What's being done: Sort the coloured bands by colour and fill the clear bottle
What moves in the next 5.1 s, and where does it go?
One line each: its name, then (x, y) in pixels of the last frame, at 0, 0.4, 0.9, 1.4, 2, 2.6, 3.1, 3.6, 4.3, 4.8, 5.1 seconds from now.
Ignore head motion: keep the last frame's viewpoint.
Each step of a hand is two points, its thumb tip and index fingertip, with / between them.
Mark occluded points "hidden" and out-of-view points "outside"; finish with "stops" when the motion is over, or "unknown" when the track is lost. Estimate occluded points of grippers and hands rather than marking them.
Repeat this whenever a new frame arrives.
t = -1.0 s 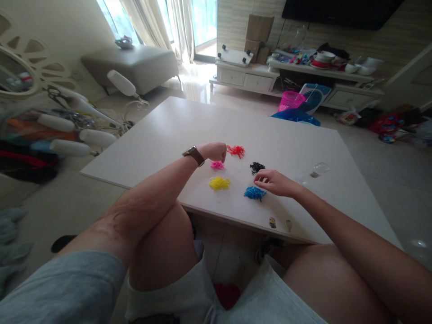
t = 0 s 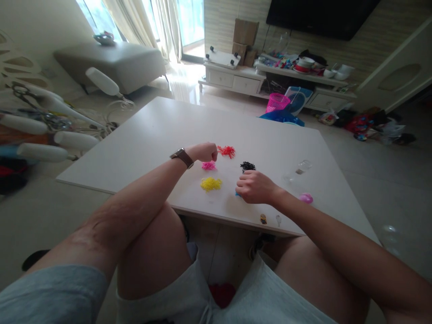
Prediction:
left hand: (207, 159)/(215, 162) (207, 159)/(215, 161) (207, 159)/(215, 160) (207, 160)/(215, 160) (209, 157)/(217, 157) (210, 160)/(216, 161) (208, 161)/(214, 161) (207, 161)/(214, 162) (225, 168)/(229, 162) (233, 175)/(240, 168) (225, 164)/(230, 159)
right hand: (242, 189)/(246, 194) (242, 191)/(244, 195) (241, 193)/(243, 196) (240, 193)/(242, 197) (239, 193)/(242, 196) (240, 182)/(247, 190) (246, 177)/(252, 185) (246, 177)/(252, 185) (237, 177)/(238, 176) (239, 171)/(236, 171) (244, 161)/(241, 161)

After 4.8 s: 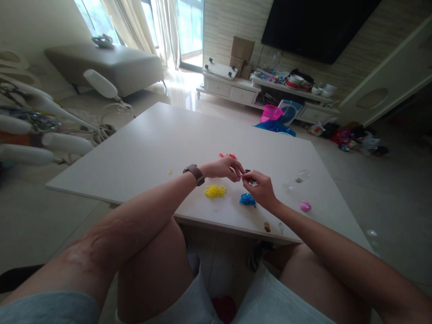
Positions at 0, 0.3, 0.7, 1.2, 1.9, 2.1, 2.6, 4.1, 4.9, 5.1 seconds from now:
clear plastic bottle: (302, 176) (302, 176) (302, 176) (302, 176) (302, 176) (302, 176) (302, 176) (302, 176) (257, 172) (254, 173)
left hand: (238, 183)/(244, 176) (229, 172)/(234, 167) (226, 160)/(226, 156) (238, 165)/(235, 160) (204, 152)/(203, 151) (189, 151)/(189, 150) (173, 172)/(169, 169) (220, 179)/(219, 180) (249, 182)/(254, 164) (252, 182)/(256, 167)
right hand: (244, 180)/(241, 179) (247, 169)/(245, 169) (235, 158)/(235, 158) (236, 166)/(234, 166) (263, 198)/(264, 198) (263, 201)/(264, 200) (259, 203)/(263, 202) (294, 163)/(295, 161) (263, 177)/(260, 164) (256, 180)/(252, 167)

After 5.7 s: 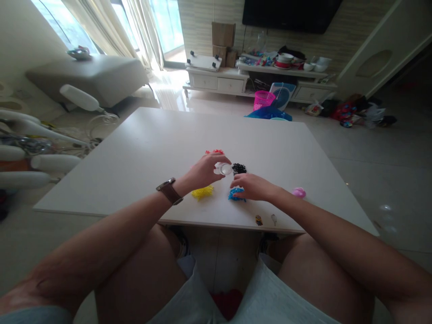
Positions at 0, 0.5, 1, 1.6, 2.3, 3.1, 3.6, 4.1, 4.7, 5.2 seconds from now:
clear plastic bottle: (223, 168) (228, 170) (225, 165) (232, 169) (229, 171) (231, 170) (230, 169) (230, 169) (229, 169) (227, 165)
bunch of blue bands: hidden (232, 194) (241, 179) (244, 165) (233, 168) (233, 170) (231, 169) (231, 169) (231, 169) hidden
bunch of blue bands: hidden hidden hidden hidden hidden hidden hidden hidden (232, 195) (238, 173)
left hand: (225, 174)/(232, 166) (229, 175)/(237, 169) (228, 173)/(233, 163) (234, 179)/(238, 168) (234, 178)/(239, 170) (235, 179)/(238, 170) (232, 174)/(240, 167) stops
right hand: (236, 194)/(232, 190) (235, 194)/(234, 198) (241, 177)/(240, 177) (245, 162)/(246, 160) (237, 170)/(234, 173) (241, 171)/(234, 173) (245, 171)/(244, 173) (232, 196)/(229, 193) (234, 198)/(232, 200) (241, 173)/(238, 173)

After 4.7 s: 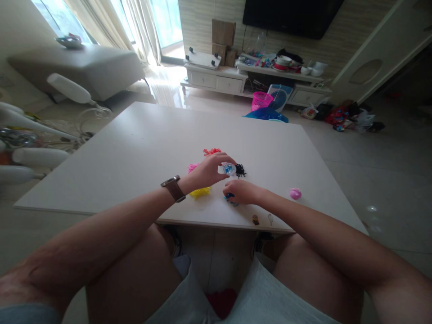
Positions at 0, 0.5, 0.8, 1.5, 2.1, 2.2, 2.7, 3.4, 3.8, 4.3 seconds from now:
bunch of blue bands: (229, 195) (236, 173) (240, 165) (232, 168) hidden hidden hidden hidden hidden hidden
bunch of blue bands: hidden hidden hidden hidden hidden hidden (237, 191) (241, 169) (236, 171) (235, 171)
right hand: (231, 198)/(229, 199) (239, 173)/(236, 173) (243, 165)/(241, 164) (238, 168)/(232, 171) (247, 178)/(243, 179) (246, 186)/(243, 187) (244, 193)/(241, 197) (246, 171)/(243, 172) (239, 173)/(237, 175) (240, 171)/(238, 173)

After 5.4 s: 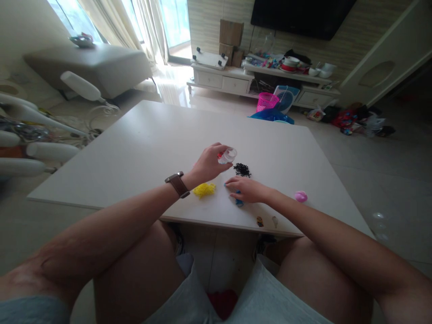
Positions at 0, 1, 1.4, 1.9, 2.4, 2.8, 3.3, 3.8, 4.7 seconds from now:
clear plastic bottle: (227, 156) (229, 159) (229, 159) (231, 163) (234, 169) (234, 170) (233, 169) (240, 166) (255, 159)
bunch of blue bands: hidden (238, 195) (238, 195) (251, 166) (240, 168) (239, 170) (233, 169) hidden hidden
left hand: (231, 164)/(235, 154) (232, 167)/(236, 156) (232, 168)/(236, 157) (232, 172)/(238, 162) (236, 178)/(243, 169) (236, 179)/(242, 170) (236, 175)/(243, 168) (242, 174)/(245, 161) (244, 196)/(246, 197)
right hand: (232, 194)/(225, 190) (240, 197)/(237, 200) (242, 196)/(240, 199) (249, 166)/(252, 162) (241, 168)/(242, 167) (242, 170)/(238, 172) (248, 163)/(244, 163) (241, 177)/(238, 165) (254, 168)/(254, 159)

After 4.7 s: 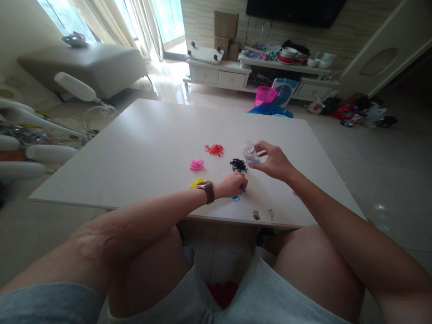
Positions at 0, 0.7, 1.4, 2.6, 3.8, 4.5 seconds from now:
clear plastic bottle: (250, 154) (248, 168) (246, 173) (244, 175) (244, 165) (248, 156)
bunch of blue bands: (242, 190) (231, 168) (235, 169) (235, 167) (245, 159) (246, 167)
left hand: (241, 191)/(244, 192) (229, 167)/(230, 166) (234, 166)/(236, 165) (233, 163)/(235, 163) (230, 158)/(234, 157) (237, 167)/(238, 165)
right hand: (250, 163)/(250, 153) (252, 175)/(248, 167) (248, 180)/(244, 172) (246, 181)/(243, 174) (244, 172)/(244, 163) (246, 164)/(250, 157)

